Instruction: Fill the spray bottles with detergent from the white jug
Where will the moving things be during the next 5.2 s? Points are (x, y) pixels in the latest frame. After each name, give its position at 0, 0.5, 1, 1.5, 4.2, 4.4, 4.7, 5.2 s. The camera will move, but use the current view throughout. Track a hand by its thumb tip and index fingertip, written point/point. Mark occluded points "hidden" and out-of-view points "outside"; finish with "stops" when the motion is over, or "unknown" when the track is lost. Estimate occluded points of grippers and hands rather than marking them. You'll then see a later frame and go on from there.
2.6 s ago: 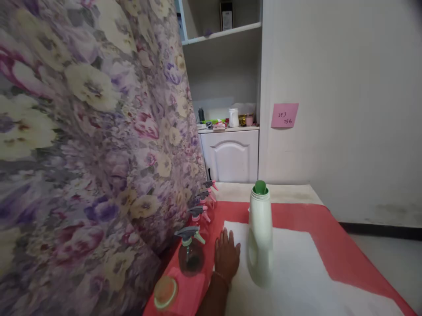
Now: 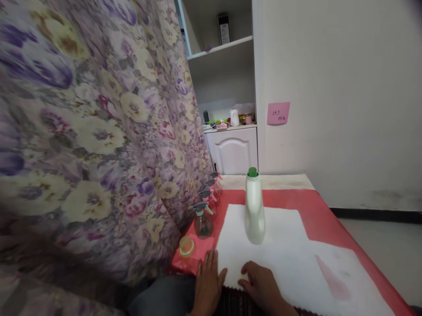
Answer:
left hand: (221, 270)/(216, 253) (211, 279)/(204, 263) (195, 274)/(189, 264) (192, 249)/(182, 240) (181, 255)/(182, 255) (180, 270)/(184, 256) (176, 278)/(183, 255) (182, 265)/(180, 266)
right hand: (244, 282)/(243, 275) (245, 285)/(244, 276) (245, 283)/(245, 278) (246, 280)/(246, 280) stops

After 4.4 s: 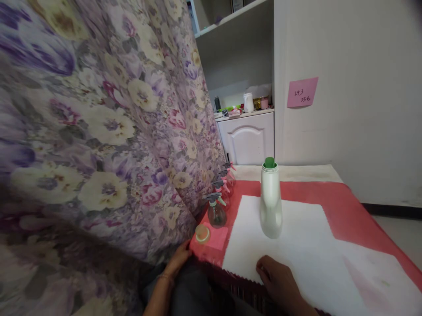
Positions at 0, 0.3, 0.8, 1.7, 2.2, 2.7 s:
left hand: (195, 253)/(199, 241) (192, 260)/(197, 240) (197, 248)/(195, 249) (196, 238)/(197, 239) (193, 233)/(194, 237) (186, 244)/(185, 245)

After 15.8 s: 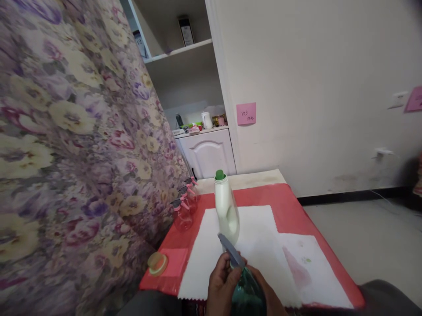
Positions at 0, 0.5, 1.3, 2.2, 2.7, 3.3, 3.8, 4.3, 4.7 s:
green translucent spray bottle: (248, 294) (241, 285) (240, 284) (242, 276) (245, 272) (249, 267) (250, 267) (247, 266) (220, 264)
gray and green trigger sprayer head with tube: (232, 253) (219, 244) (209, 243) (194, 237) (173, 236) (172, 226) (199, 239) stops
left hand: (239, 266)/(238, 258) (227, 253)/(226, 247) (214, 249)/(217, 242) (199, 241)/(202, 233) (183, 240)/(179, 237) (179, 230)/(176, 226) (195, 243)/(201, 239) (200, 255)/(202, 244) (218, 272)/(214, 248)
right hand: outside/(241, 264) (262, 313)/(239, 270) outside/(250, 266) (253, 307)/(252, 261) (254, 295)/(257, 259) (256, 284)/(262, 256) (254, 285)/(260, 256) (259, 282)/(257, 256) (235, 289)/(237, 256)

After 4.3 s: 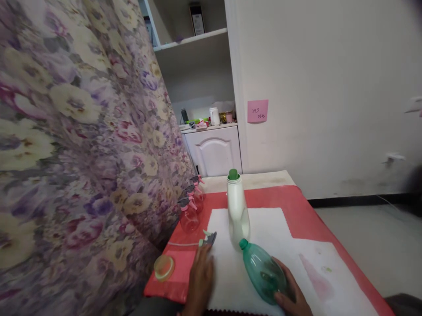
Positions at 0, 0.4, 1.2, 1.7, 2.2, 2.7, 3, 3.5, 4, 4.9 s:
green translucent spray bottle: (264, 273) (234, 270) (233, 261) (232, 262) (231, 262) (234, 247) (238, 235) (238, 237) (239, 237) (232, 235)
white detergent jug with green spout: (237, 212) (237, 212) (238, 211) (270, 211) (291, 239) (293, 241) (293, 241) (294, 242) (293, 230) (307, 248)
left hand: (211, 258)/(213, 246) (234, 279)/(227, 252) (232, 260)/(226, 240) unknown
right hand: (281, 292)/(273, 261) (256, 300)/(252, 261) (226, 216)/(231, 220) (268, 213)/(277, 226) (295, 246)/(302, 255) (293, 246)/(301, 252) (293, 246)/(301, 253) (300, 252)/(308, 264) (285, 224)/(295, 230) (287, 239)/(289, 223)

